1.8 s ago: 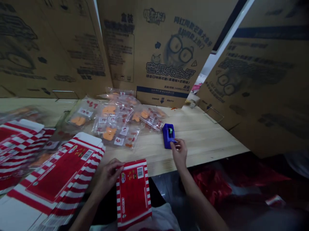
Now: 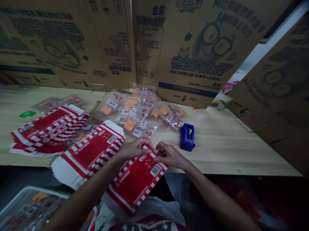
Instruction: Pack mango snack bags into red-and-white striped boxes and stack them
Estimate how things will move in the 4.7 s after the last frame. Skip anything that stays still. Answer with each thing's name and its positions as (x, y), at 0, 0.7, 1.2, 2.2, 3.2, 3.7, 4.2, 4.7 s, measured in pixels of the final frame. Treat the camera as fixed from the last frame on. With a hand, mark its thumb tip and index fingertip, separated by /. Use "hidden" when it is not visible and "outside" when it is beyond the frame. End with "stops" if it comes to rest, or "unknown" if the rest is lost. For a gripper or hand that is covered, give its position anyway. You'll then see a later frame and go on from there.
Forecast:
red-and-white striped box: (135, 182) (117, 136) (46, 119) stops
red-and-white striped box: (92, 151) (92, 151) (92, 151) (96, 147) (132, 143) (143, 155) (143, 172) (144, 174)
left hand: (154, 152)/(154, 151) (78, 122)/(78, 120) (34, 128)/(9, 131) (104, 157)/(96, 134) (128, 154)/(118, 131) (135, 156)/(138, 157) (134, 152)/(135, 142) (137, 147)/(136, 141)
right hand: (155, 160)/(158, 156) (158, 142)/(155, 142) (145, 146)/(144, 147) (134, 153)/(133, 156) (139, 149)/(138, 143) (152, 146)/(151, 144) (153, 153)/(155, 143) (156, 147)/(156, 141)

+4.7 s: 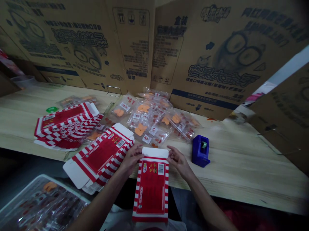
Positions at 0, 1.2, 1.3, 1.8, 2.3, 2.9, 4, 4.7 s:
red-and-white striped box: (152, 186) (159, 188) (158, 189) (158, 189) (159, 191) (161, 195) (160, 193) (167, 194)
left hand: (146, 154)/(145, 148) (152, 154)/(149, 161) (152, 153)/(148, 161) (150, 157)/(150, 161) (150, 157)/(150, 162) (152, 164)/(153, 163) (149, 162)/(150, 163) (155, 164)/(155, 160)
right hand: (167, 158)/(166, 150) (165, 157)/(166, 162) (164, 156)/(167, 162) (166, 159)/(164, 157) (168, 160)/(171, 163) (165, 164)/(172, 165) (170, 166)/(166, 166) (207, 155)/(205, 156)

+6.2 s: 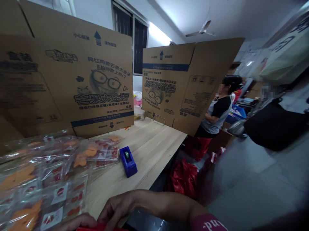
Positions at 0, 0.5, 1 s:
red-and-white striped box: (99, 228) outside hidden
right hand: outside (85, 221)/(84, 221) (81, 227)/(83, 227)

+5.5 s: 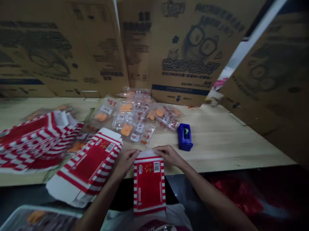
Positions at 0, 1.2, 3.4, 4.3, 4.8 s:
red-and-white striped box: (149, 185) (149, 187) (139, 180) (142, 184) (12, 116)
right hand: (154, 151)/(151, 154) (155, 159)/(158, 159) (184, 151)/(182, 154) (161, 159)/(163, 159) (154, 149)/(153, 150)

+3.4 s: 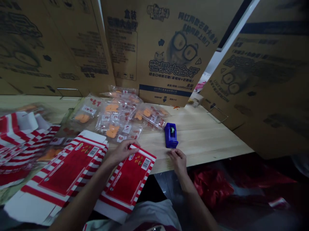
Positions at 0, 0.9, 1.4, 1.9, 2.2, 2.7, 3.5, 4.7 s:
red-and-white striped box: (128, 182) (131, 186) outside outside stops
red-and-white striped box: (64, 175) (64, 175) (64, 175) (68, 162) (68, 167) (104, 150) (134, 167) (134, 186)
left hand: (139, 149)/(140, 147) (145, 158)/(146, 151) outside (71, 167)/(41, 145) (88, 173)/(68, 151) (107, 164)/(84, 135) (123, 165)/(124, 156) unknown
right hand: (172, 148)/(170, 152) (150, 158)/(152, 158) (143, 148)/(142, 149) (85, 143)/(87, 140) (80, 145)/(83, 143) (109, 164)/(109, 149) (144, 154)/(141, 150) (144, 156)/(143, 157)

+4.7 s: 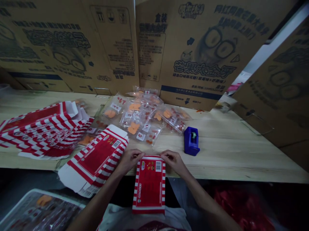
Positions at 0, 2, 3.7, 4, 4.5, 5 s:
red-and-white striped box: (150, 184) (150, 180) (35, 114) (27, 116) stops
red-and-white striped box: (96, 157) (96, 157) (96, 157) (96, 157) (90, 151) (146, 153)
right hand: (161, 157)/(160, 158) (195, 155)/(193, 158) (145, 151)/(144, 151) (113, 138)/(116, 137) (116, 133)/(117, 130) (155, 152)/(155, 146)

